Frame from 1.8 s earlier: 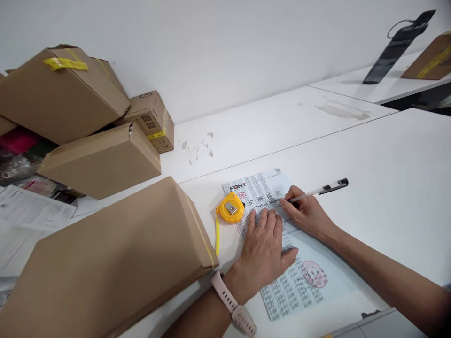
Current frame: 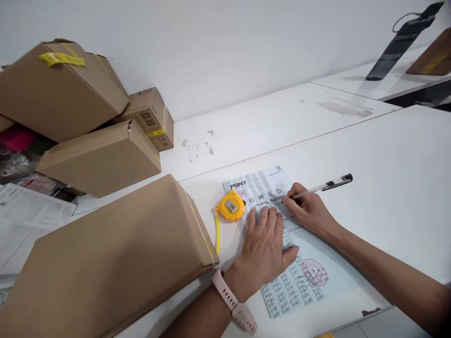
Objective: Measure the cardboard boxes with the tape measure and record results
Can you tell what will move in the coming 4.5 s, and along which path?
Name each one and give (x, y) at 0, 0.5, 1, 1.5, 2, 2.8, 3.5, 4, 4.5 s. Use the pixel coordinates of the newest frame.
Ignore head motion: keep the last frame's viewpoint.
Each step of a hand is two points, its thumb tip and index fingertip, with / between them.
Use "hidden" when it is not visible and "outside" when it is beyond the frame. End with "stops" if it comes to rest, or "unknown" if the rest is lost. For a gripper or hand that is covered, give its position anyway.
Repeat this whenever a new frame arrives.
black and white pen: (320, 188) (320, 186) (320, 187) (313, 211) (265, 222) stops
yellow tape measure: (231, 207) (231, 207) (231, 207) (231, 207) (234, 201) outside outside outside outside
cardboard box with yellow tape stripe: (113, 256) (113, 256) (113, 256) (113, 256) (113, 256) (113, 256) (113, 256) (124, 276) (111, 291)
right hand: (281, 198)/(291, 202) (283, 196)/(292, 201) (283, 197)/(292, 201) (292, 190)/(285, 188) (300, 183)/(289, 175) outside (156, 196)/(186, 207) (154, 207)/(178, 218) (146, 212)/(179, 221)

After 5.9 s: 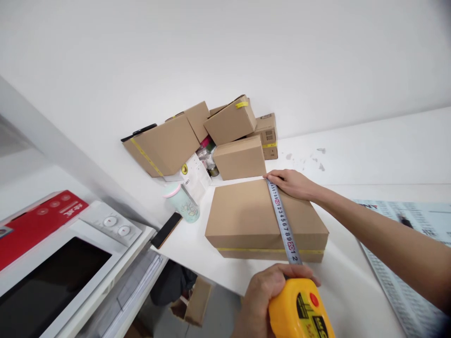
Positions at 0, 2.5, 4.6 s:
yellow tape measure: (300, 312) (319, 316) outside
cardboard box with yellow tape stripe: (264, 221) (295, 197) (259, 203)
left hand: (277, 273)/(305, 276) (319, 329)/(324, 302) outside/(365, 304)
right hand: (268, 176)/(265, 184) (323, 166)/(299, 162) outside

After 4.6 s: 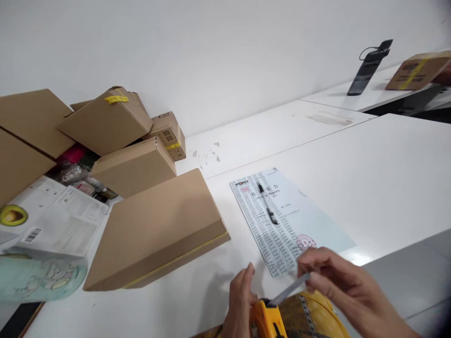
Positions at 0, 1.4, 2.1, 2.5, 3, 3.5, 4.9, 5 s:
black and white pen: (266, 204) (308, 175) (306, 180) stops
yellow tape measure: (268, 319) (223, 234) stops
left hand: (257, 306)/(251, 267) (304, 232)/(288, 210) (307, 230)/(289, 209) stops
right hand: (305, 273)/(295, 268) (278, 184)/(281, 190) (277, 189)/(285, 193) stops

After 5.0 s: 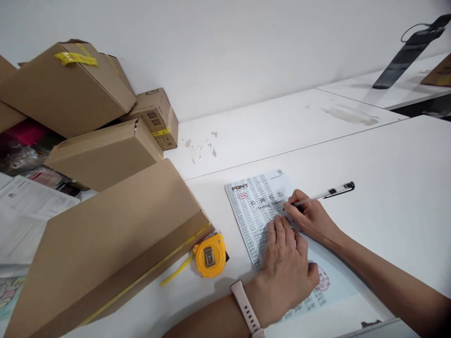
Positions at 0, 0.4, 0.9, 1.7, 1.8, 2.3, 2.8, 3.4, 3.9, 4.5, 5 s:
black and white pen: (321, 196) (321, 196) (323, 196) (322, 196) (321, 195) (324, 195) (324, 194) (324, 194) (323, 195) (326, 233) (272, 248)
left hand: (315, 259)/(294, 229) (316, 260)/(294, 229) (315, 259)/(294, 229) (315, 259)/(294, 229) (315, 259)/(294, 228) (315, 259)/(294, 229) (315, 260)/(293, 229) (316, 260)/(294, 229) (316, 260)/(294, 229) (294, 257)/(285, 233) (224, 260)/(214, 238)
right hand: (283, 204)/(293, 210) (282, 203)/(292, 209) (284, 202)/(292, 208) (285, 203)/(293, 209) (285, 203)/(293, 209) (286, 202)/(294, 208) (286, 202)/(294, 207) (287, 201)/(295, 207) (287, 202)/(295, 207) (302, 202)/(282, 198) (320, 195)/(304, 181)

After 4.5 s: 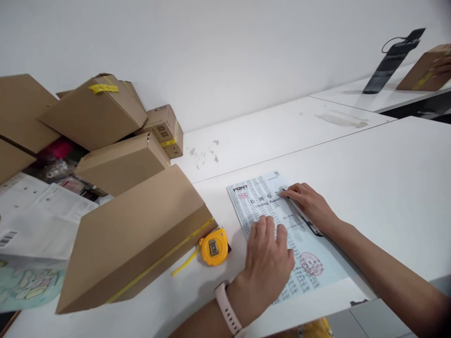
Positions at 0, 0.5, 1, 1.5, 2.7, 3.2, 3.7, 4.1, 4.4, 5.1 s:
black and white pen: (304, 215) (263, 231) stops
yellow tape measure: (214, 248) (221, 242) (217, 299) (149, 329) (69, 308) (57, 306) (9, 300) outside (10, 293) (47, 304)
cardboard box with yellow tape stripe: (137, 239) (137, 239) (137, 239) (137, 239) (137, 239) (137, 239) (137, 239) (137, 239) (139, 243) (203, 243)
left hand: (289, 246)/(280, 226) (227, 252)/(218, 232) (232, 321)/(209, 274) outside/(143, 295) (62, 331)/(84, 274) (49, 328)/(81, 267) (16, 284)/(35, 285) outside/(26, 279) (19, 273)/(44, 270) (51, 293)/(85, 275)
right hand: (297, 200)/(279, 196) (312, 192)/(297, 180) (225, 265)/(226, 271) outside/(163, 308) (50, 298)/(110, 256) (40, 311)/(103, 267) (179, 163)/(182, 169) (177, 178)/(185, 186) (167, 184)/(181, 191) (228, 193)/(231, 193)

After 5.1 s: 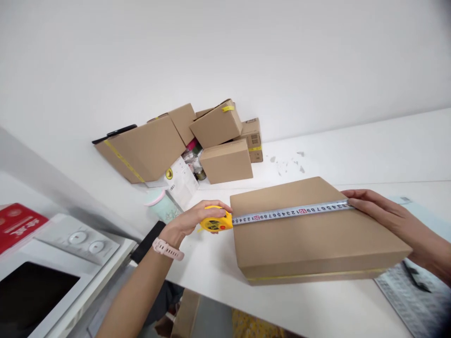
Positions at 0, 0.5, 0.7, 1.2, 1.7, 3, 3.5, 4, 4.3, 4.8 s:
yellow tape measure: (217, 221) (215, 235) (205, 228) (209, 239) (212, 238) (342, 294) (320, 316) (305, 332) (273, 318) (275, 308)
cardboard box with yellow tape stripe: (314, 232) (319, 236) (319, 235) (318, 235) hidden (325, 247) (316, 245) (287, 234) (292, 235) (292, 235)
left hand: (229, 214)/(231, 215) (226, 225)/(232, 224) (218, 223)/(223, 225) (227, 231)/(230, 235) (228, 240)/(232, 236) unknown

